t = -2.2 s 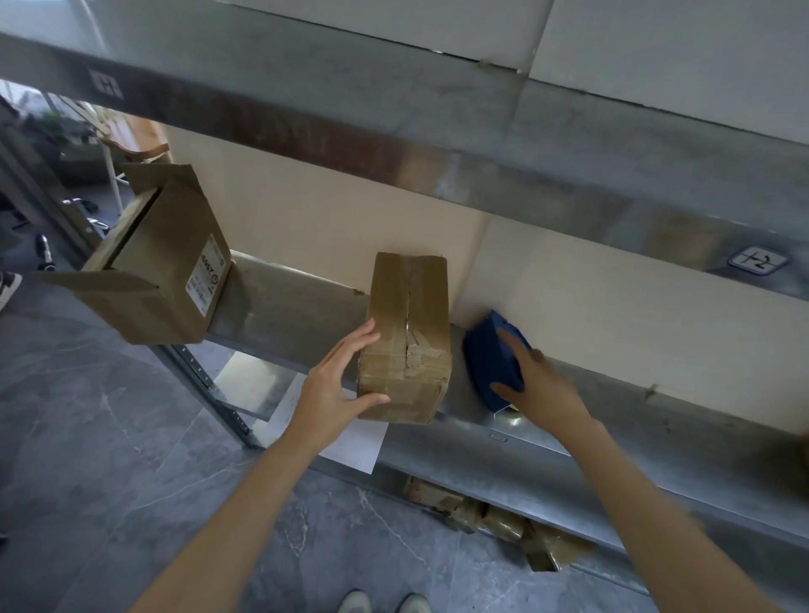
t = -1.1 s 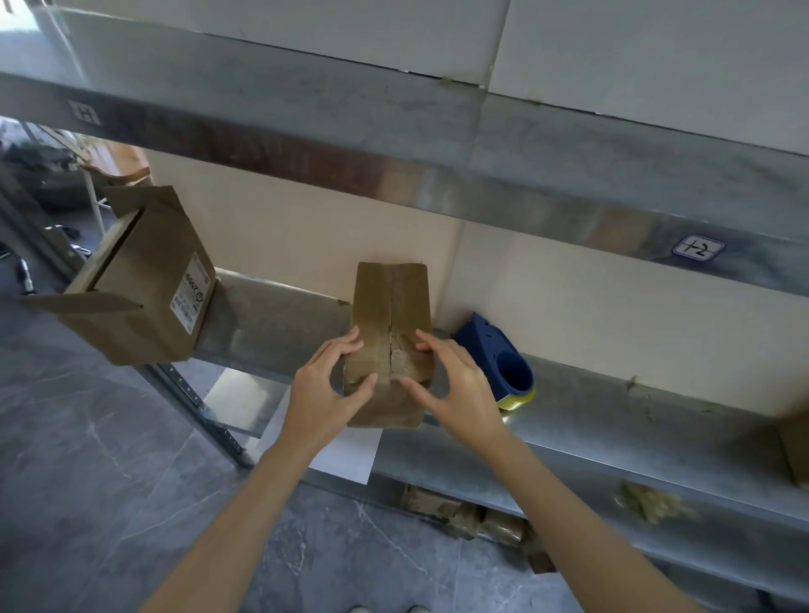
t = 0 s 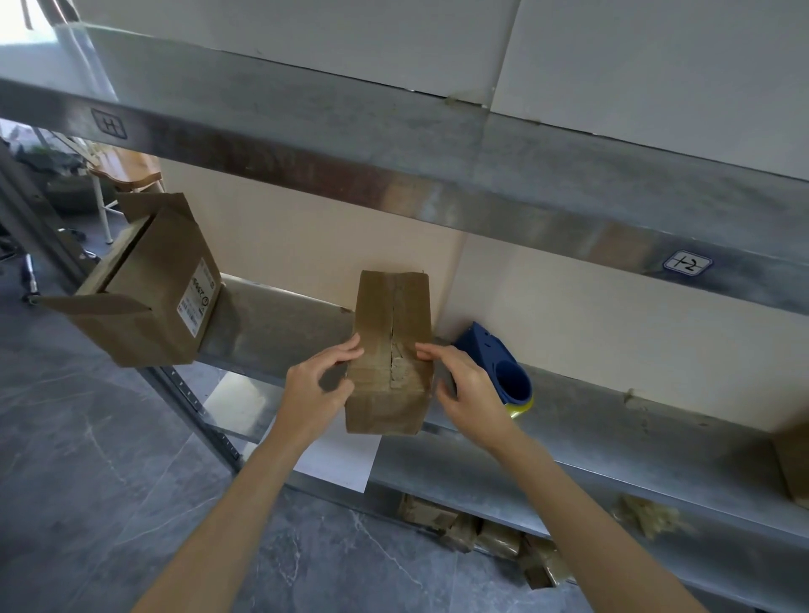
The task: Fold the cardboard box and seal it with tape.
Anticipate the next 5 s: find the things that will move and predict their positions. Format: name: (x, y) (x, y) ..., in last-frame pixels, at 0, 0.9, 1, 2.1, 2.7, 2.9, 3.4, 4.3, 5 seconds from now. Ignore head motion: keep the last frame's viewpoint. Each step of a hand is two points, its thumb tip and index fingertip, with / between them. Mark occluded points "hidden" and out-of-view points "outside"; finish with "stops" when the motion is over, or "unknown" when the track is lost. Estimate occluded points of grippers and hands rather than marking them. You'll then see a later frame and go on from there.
taped brown cardboard box: (391, 350) (389, 350) (389, 351) (377, 348) (371, 339) (369, 341) (366, 338) (368, 325) (369, 332)
left hand: (347, 381)/(362, 350) (371, 400)/(365, 348) (369, 401)/(364, 347) (348, 388)/(340, 347) (352, 363)/(303, 329) (334, 357)/(295, 321) (330, 314)/(304, 289) (355, 315)/(338, 284) (357, 326)/(335, 301)
right hand: (440, 381)/(419, 344) (415, 399)/(416, 348) (415, 399)/(416, 351) (395, 417)/(393, 360) (382, 383)/(369, 353) (420, 357)/(420, 317) (417, 367)/(431, 341) (400, 327)/(409, 299) (398, 331)/(405, 305)

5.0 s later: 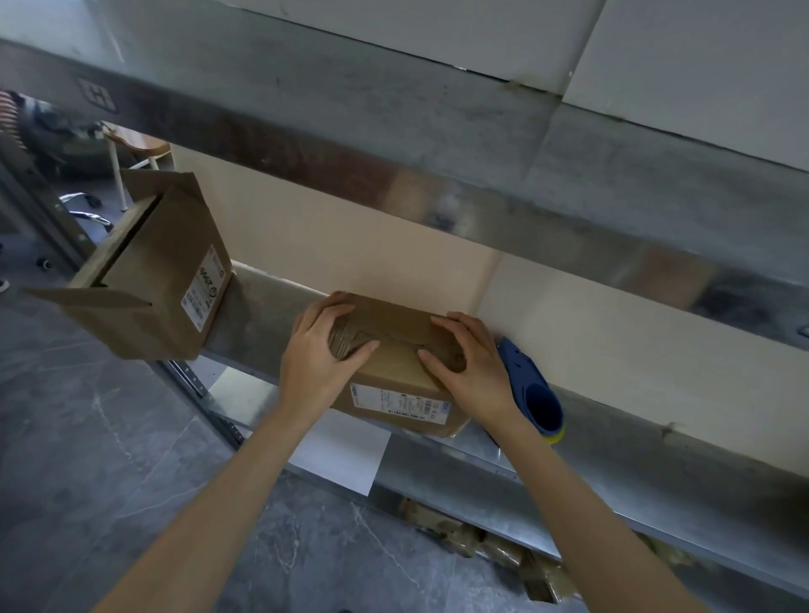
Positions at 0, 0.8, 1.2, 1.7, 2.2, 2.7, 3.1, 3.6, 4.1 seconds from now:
taped brown cardboard box: (396, 363) (417, 377) (427, 380) (430, 389) stops
blue tape dispenser: (530, 391) (530, 391) (530, 391) (519, 392) (516, 388) (532, 385) (568, 403) (511, 470) (487, 490)
left hand: (378, 341)/(354, 309) (381, 344)/(352, 325) (390, 349)/(373, 326) (382, 375)/(363, 332) (382, 383)/(361, 341) (378, 382)/(362, 342) (400, 381)/(386, 345) (428, 393)/(454, 366) (411, 420)/(443, 403)
right hand: (423, 349)/(432, 318) (450, 388)/(458, 359) (487, 377)/(482, 361) (498, 401)/(514, 365) (507, 404)/(516, 351) (522, 402)/(510, 373) (555, 415)/(554, 388) (500, 495)/(482, 453) (475, 532)/(457, 488)

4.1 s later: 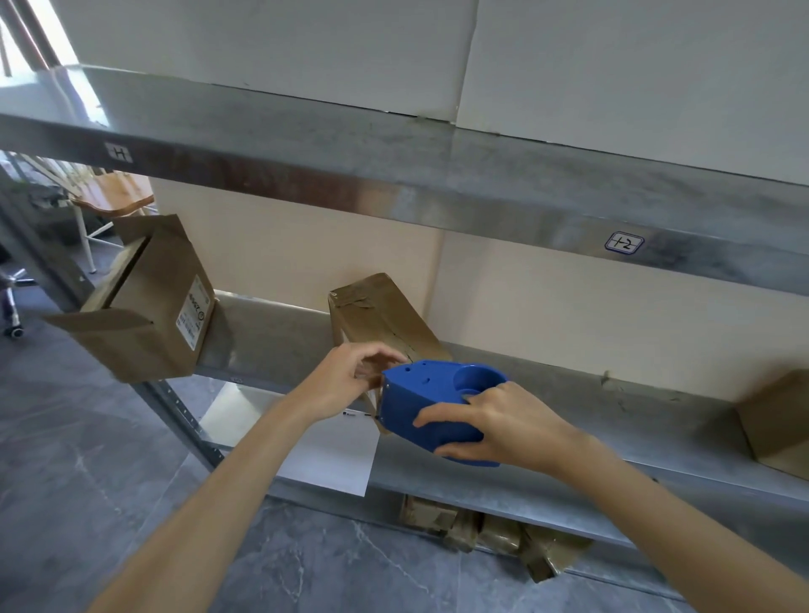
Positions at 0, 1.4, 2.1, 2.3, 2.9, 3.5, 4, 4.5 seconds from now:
blue tape dispenser: (441, 407) (482, 417) (477, 409) (474, 407) stops
left hand: (382, 377)/(406, 360) (369, 393)/(383, 370) (380, 390)/(380, 371) (379, 379)/(380, 377) (383, 389)/(378, 371) (382, 389)/(377, 364) (389, 391)/(377, 364) (381, 369)/(378, 364)
right hand: (438, 442)/(420, 413) (480, 441)/(458, 416) (473, 431)/(454, 405) (471, 428)/(454, 404) stops

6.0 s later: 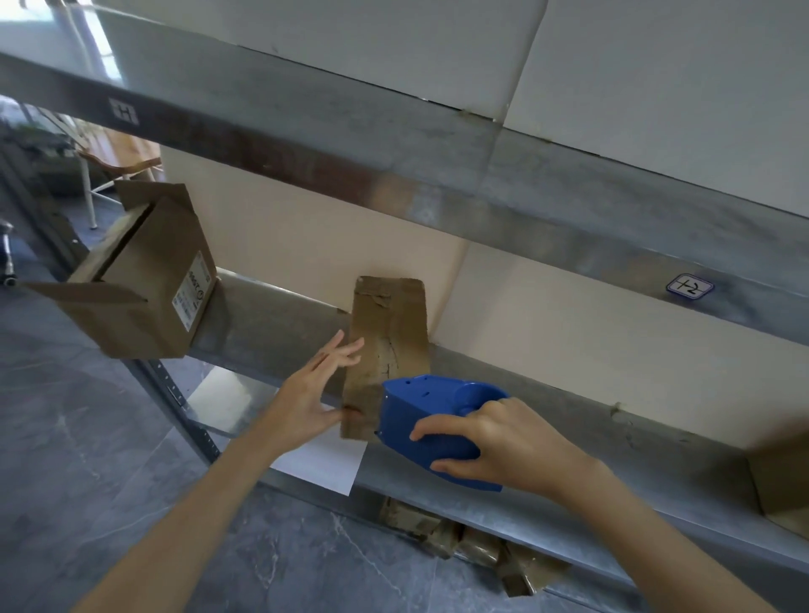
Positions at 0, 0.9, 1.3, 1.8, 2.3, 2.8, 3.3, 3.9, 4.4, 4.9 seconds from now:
blue tape dispenser: (442, 426) (485, 426) (514, 435) (515, 441) (507, 433) (485, 417) (486, 414) (482, 387) (479, 386) (496, 386)
left hand: (361, 412)/(362, 359) (370, 408)/(363, 347) (369, 408)/(363, 349) (368, 411)/(364, 352) (371, 411)/(364, 352) (373, 410)/(365, 351) stops
right hand: (433, 454)/(413, 424) (486, 453)/(466, 428) (515, 467)/(492, 440) (518, 473)/(497, 443) (501, 454)/(484, 428) (466, 431)/(452, 404) (452, 418)/(445, 394) (473, 403)/(467, 372) (463, 397)/(474, 349) (416, 418)/(424, 352)

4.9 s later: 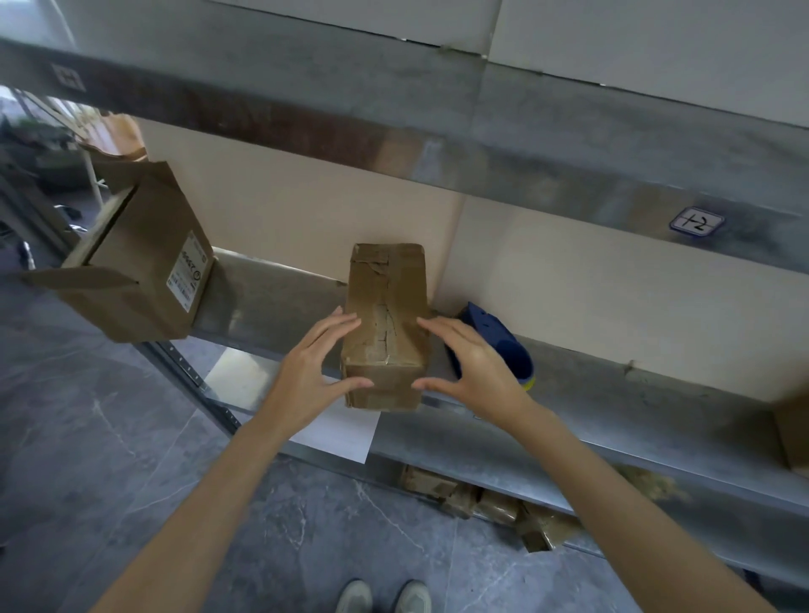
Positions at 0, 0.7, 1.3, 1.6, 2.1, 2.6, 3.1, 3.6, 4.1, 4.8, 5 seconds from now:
taped brown cardboard box: (386, 327) (387, 326) (386, 326) (387, 327) (386, 326) (386, 325) (373, 325) (349, 320) (366, 329) (377, 333) (382, 336)
left hand: (373, 381)/(358, 318) (374, 358)/(363, 328) (346, 348)/(361, 327) (343, 349)/(362, 328) (339, 355)/(358, 331) (364, 352)/(361, 328) (350, 371)/(344, 331) (321, 349)/(293, 321) (309, 349)/(294, 303) (344, 318)/(319, 278) (351, 313)/(331, 277)
right hand: (412, 385)/(419, 318) (394, 361)/(412, 331) (421, 350)/(412, 327) (426, 349)/(414, 326) (433, 350)/(414, 330) (401, 360)/(413, 333) (409, 383)/(393, 340) (344, 372)/(346, 330) (415, 334)/(417, 290) (427, 357)/(437, 319) (415, 318)/(430, 293)

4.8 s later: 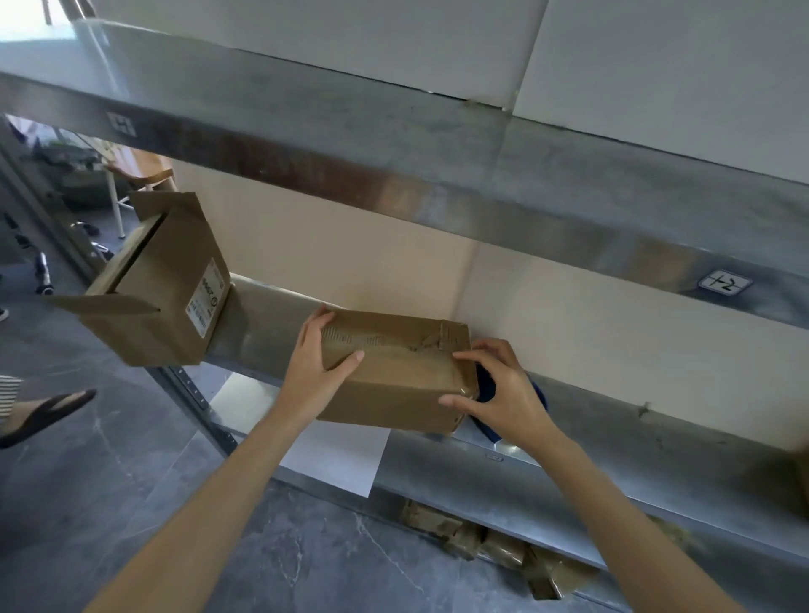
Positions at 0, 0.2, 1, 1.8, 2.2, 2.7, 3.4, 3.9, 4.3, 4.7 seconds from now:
taped brown cardboard box: (393, 369) (398, 372) (401, 373) (398, 371) (399, 364) (387, 351) (393, 345) (572, 361) (783, 422) outside
left hand: (361, 352)/(337, 311) (367, 347)/(349, 310) (382, 358)/(378, 320) (382, 345)/(365, 310) (377, 339)/(366, 310) (360, 342)/(355, 300) (350, 354)/(335, 284) (490, 352)/(492, 268) (646, 385)/(644, 313) (728, 431)/(706, 362)
right hand: (443, 396)/(453, 356) (432, 355)/(446, 329) (414, 367)/(412, 332) (417, 358)/(432, 325) (415, 354)/(428, 326) (419, 347)/(451, 313) (421, 377)/(472, 323) (607, 409)/(685, 358) outside outside

